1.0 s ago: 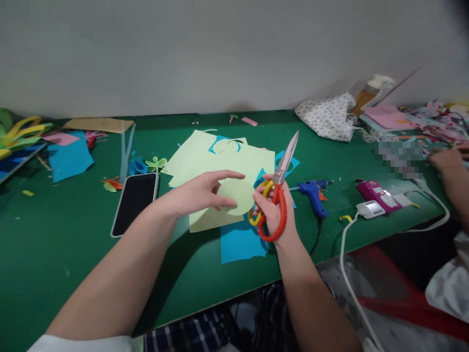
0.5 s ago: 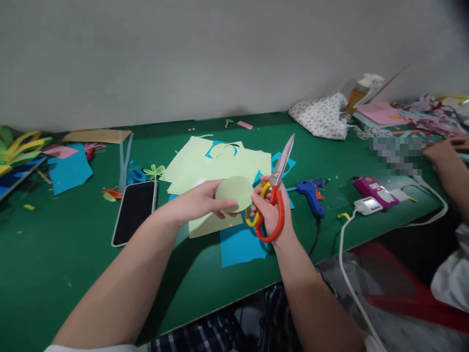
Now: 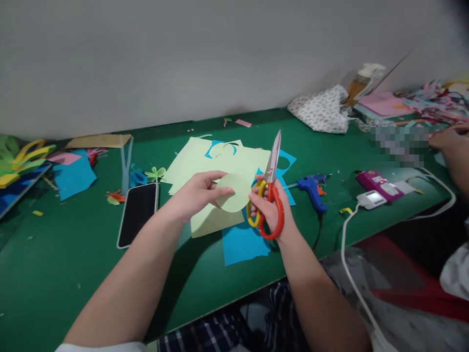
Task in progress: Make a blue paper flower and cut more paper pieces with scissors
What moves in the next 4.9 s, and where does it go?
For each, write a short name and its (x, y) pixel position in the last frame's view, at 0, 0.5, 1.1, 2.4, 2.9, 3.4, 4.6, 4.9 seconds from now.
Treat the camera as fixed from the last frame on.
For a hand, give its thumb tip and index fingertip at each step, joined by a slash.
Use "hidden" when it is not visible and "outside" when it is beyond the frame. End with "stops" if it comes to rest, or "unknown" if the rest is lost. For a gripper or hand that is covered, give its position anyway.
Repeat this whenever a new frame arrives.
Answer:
red and yellow handled scissors: (268, 187) (264, 190) (267, 187) (242, 203) stops
light green paper circle: (234, 192) (233, 184) (225, 180) (212, 173) (208, 170) (204, 166) (208, 172) (207, 171)
left hand: (236, 190)/(239, 180) (237, 182)/(231, 162) (236, 180)/(225, 150) (219, 171)/(204, 139) (216, 168)/(198, 137) (211, 165)/(191, 133) (217, 170)/(200, 137) (215, 170)/(199, 136)
right hand: (249, 193)/(256, 179) (242, 198)/(251, 183) (247, 194)/(256, 182) (227, 217)/(231, 196) (226, 216)/(231, 199) stops

